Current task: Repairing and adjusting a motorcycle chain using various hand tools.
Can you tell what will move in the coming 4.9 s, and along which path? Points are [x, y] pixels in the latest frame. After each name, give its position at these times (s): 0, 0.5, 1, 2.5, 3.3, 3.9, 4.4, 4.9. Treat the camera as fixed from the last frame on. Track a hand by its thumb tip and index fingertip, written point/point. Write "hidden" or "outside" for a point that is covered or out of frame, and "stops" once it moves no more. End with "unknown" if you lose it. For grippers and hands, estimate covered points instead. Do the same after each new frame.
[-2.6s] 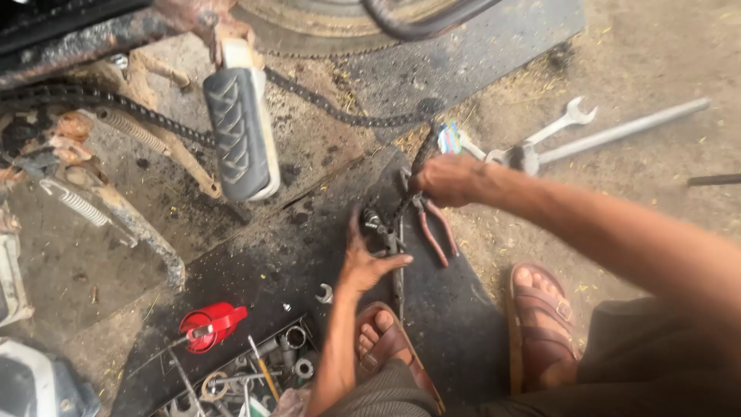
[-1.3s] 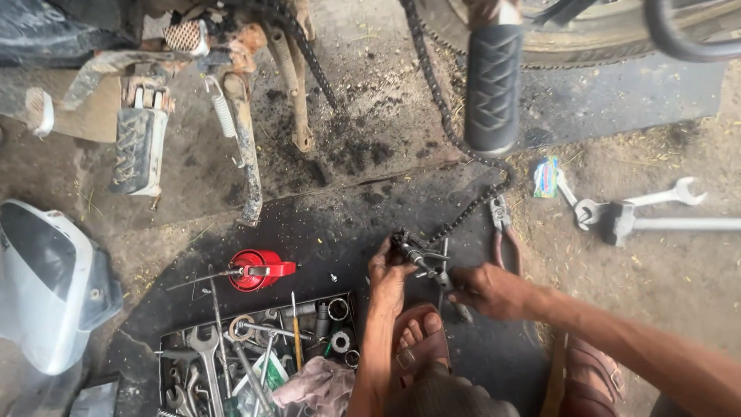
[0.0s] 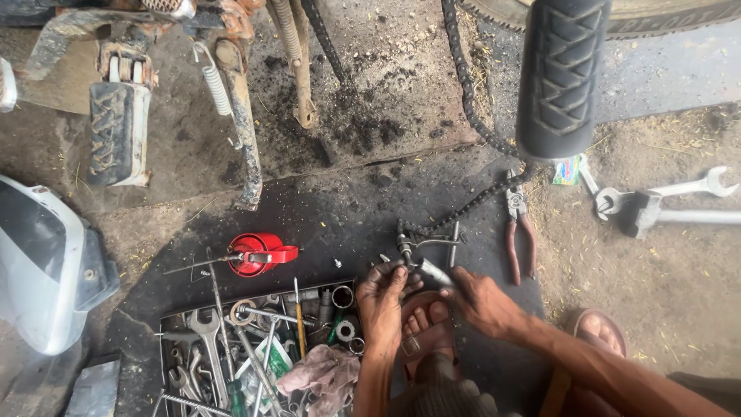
silver tubular box spanner with cross hole: [438, 275] [438, 271] [445, 272] [466, 247] [453, 248] [450, 249] stops
left hand: [403, 269]/[403, 266] [404, 265]/[401, 260] [409, 264]/[407, 259] [412, 264]/[413, 250] [415, 266]/[411, 251] [416, 265]/[412, 253] stops
right hand: [445, 291]/[453, 290] [442, 287]/[454, 293] [452, 283]/[451, 288] [448, 263]/[455, 279] [440, 270]/[454, 288] [439, 268]/[447, 282] [443, 266]/[445, 268] [443, 271]/[446, 275]

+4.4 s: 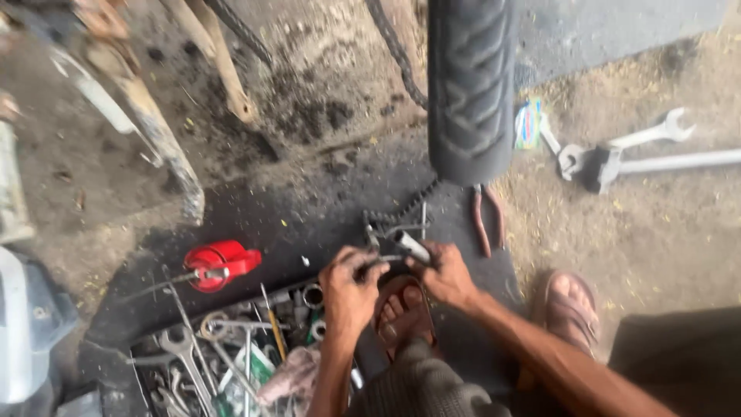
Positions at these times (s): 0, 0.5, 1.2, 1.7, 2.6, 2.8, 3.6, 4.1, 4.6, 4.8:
chain breaker tool with bent handles: [372, 237] [378, 238] [380, 237] [374, 234] [370, 242] [368, 239] [362, 274] [351, 281] stops
silver tubular box spanner with cross hole: [415, 248] [412, 246] [406, 243] [408, 254] [425, 252] [423, 248] [468, 240] [459, 288] stops
left hand: [383, 266]/[374, 255] [386, 265]/[378, 254] [384, 264]/[378, 252] [385, 262]/[377, 252] [381, 266]/[377, 256] [379, 265]/[376, 255] [396, 309]/[375, 281] [305, 357]/[312, 350] outside outside
right hand: [410, 260]/[414, 260] [412, 263]/[417, 266] [412, 263]/[416, 262] [425, 265]/[415, 239] [409, 262]/[421, 277] [407, 259]/[420, 279] [474, 279]/[467, 264] outside/[226, 414] [386, 295]/[390, 286] [430, 257]/[435, 256]

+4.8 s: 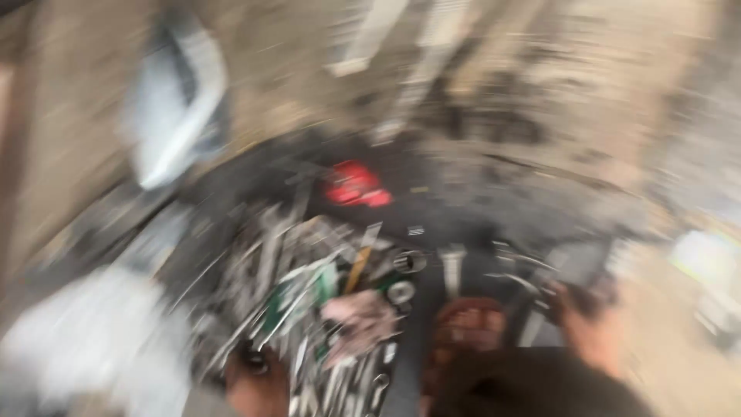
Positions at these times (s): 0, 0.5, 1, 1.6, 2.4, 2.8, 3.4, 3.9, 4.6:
black motorcycle drive chain: [626, 219] [626, 219] [626, 219] [626, 219] [626, 219] [626, 219] [626, 219] [726, 202] outside
chain breaker tool with bent handles: [506, 257] [586, 277] [597, 271] [586, 267] [559, 250] [547, 242] [536, 235] [537, 213] [592, 204]
silver tubular box spanner with cross hole: [534, 324] [534, 324] [592, 297] [649, 356] [606, 293] [606, 280] stops
left hand: [272, 344]/[250, 342] [559, 296]/[557, 280] [570, 283]/[566, 274] [560, 284]/[554, 277] [530, 281]/[532, 265] [534, 293]/[530, 281] [530, 259]/[528, 264] [532, 230]/[519, 201] [606, 236]/[614, 238]
right hand: [559, 287]/[557, 290] [598, 301]/[592, 298] [592, 317]/[613, 318] [653, 349]/[635, 343] [604, 313]/[600, 320] [559, 281]/[563, 282] [556, 264]/[551, 286] [526, 255]/[526, 252] [671, 244]/[625, 259]

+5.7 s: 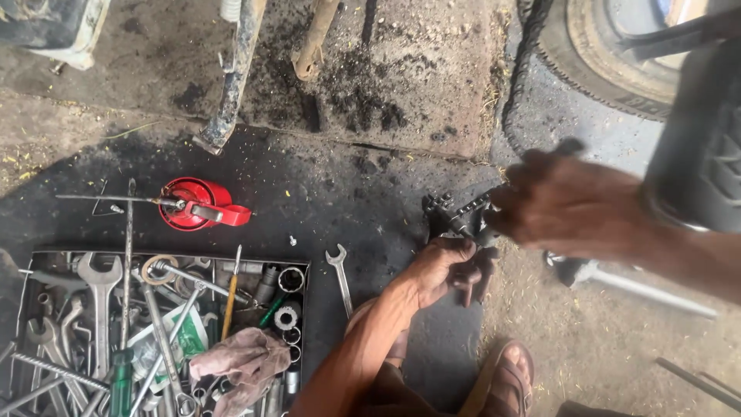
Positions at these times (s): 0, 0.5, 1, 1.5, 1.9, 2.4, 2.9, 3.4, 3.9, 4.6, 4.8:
black motorcycle drive chain: [512, 127] [512, 118] [521, 128] [519, 147] [520, 146] [523, 150] [516, 147] [514, 146] [511, 99] [504, 112] [500, 128]
chain breaker tool with bent handles: [453, 224] [452, 221] [457, 225] [463, 231] [468, 232] [469, 236] [465, 237] [432, 243] [433, 229] [436, 223] [441, 222]
silver tubular box spanner with cross hole: [498, 222] [483, 220] [495, 221] [509, 234] [516, 228] [525, 231] [530, 232] [488, 232] [473, 202] [475, 212] [491, 216]
left hand: [474, 239]/[488, 254] [468, 238]/[477, 248] [475, 242]/[486, 263] [489, 247]/[501, 273] [491, 249]/[503, 280] [500, 247]/[504, 282] [497, 254]/[503, 279] [455, 247]/[476, 265] [442, 235]/[459, 241] [421, 228]/[441, 228] [460, 233]/[457, 240]
right hand: [531, 207]/[522, 201] [511, 207]/[529, 198] [506, 219]/[539, 187] [522, 233]/[561, 200] [552, 149]/[580, 179] [536, 239]/[569, 203] [533, 246]/[569, 209] [474, 226]/[485, 225] [484, 216]/[517, 169] [486, 228]/[516, 182] [498, 239]/[525, 193]

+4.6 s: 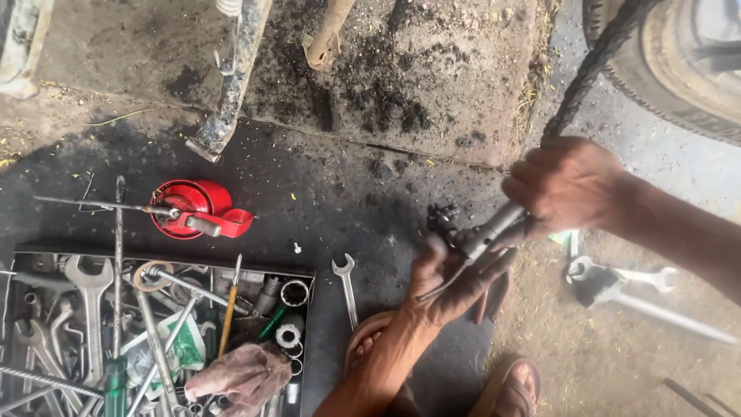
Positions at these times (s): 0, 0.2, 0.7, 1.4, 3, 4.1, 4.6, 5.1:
black motorcycle drive chain: [556, 125] [547, 142] [561, 128] [532, 97] [508, 167] [432, 208] hidden hidden
chain breaker tool with bent handles: [452, 235] [459, 238] [438, 236] [412, 234] [410, 253] [394, 212] [405, 161] hidden
silver tubular box spanner with cross hole: [498, 228] [513, 234] [487, 230] [449, 224] [460, 256] hidden [427, 263] [427, 263]
left hand: [435, 240]/[457, 241] [479, 253]/[474, 258] [461, 254]/[469, 242] [410, 245]/[428, 232] [415, 249]/[441, 232] [386, 228]/[411, 230] [410, 171]/[409, 177] [157, 373]/[147, 373]
right hand: [503, 242]/[544, 197] [515, 255]/[551, 209] [479, 288]/[495, 261] [464, 242]/[494, 181] [469, 259]/[468, 231] unknown

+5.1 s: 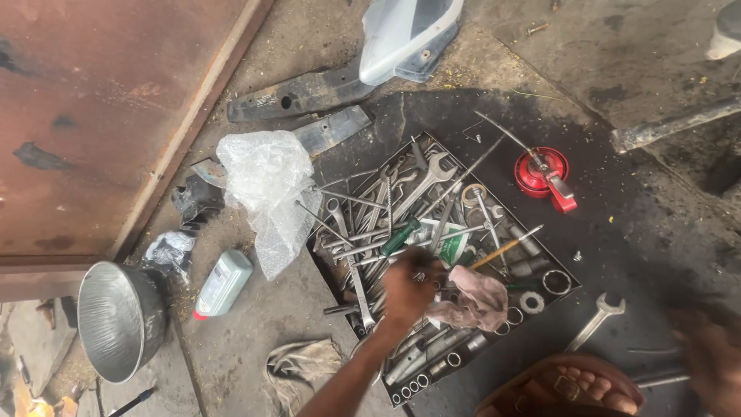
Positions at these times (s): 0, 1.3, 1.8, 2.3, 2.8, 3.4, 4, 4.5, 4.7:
chain breaker tool with bent handles: hidden [689, 311] [689, 311] [689, 311] [703, 323] [721, 337] [711, 341] [731, 346] outside
slim steel socket tube: hidden [414, 326] [417, 302] [426, 307] outside outside outside outside outside
left hand: [436, 265]/[433, 259] [405, 346]/[399, 335] [438, 321]/[431, 318] [427, 332]/[430, 321] outside [725, 330]/[723, 366] [704, 318]/[725, 360] outside outside

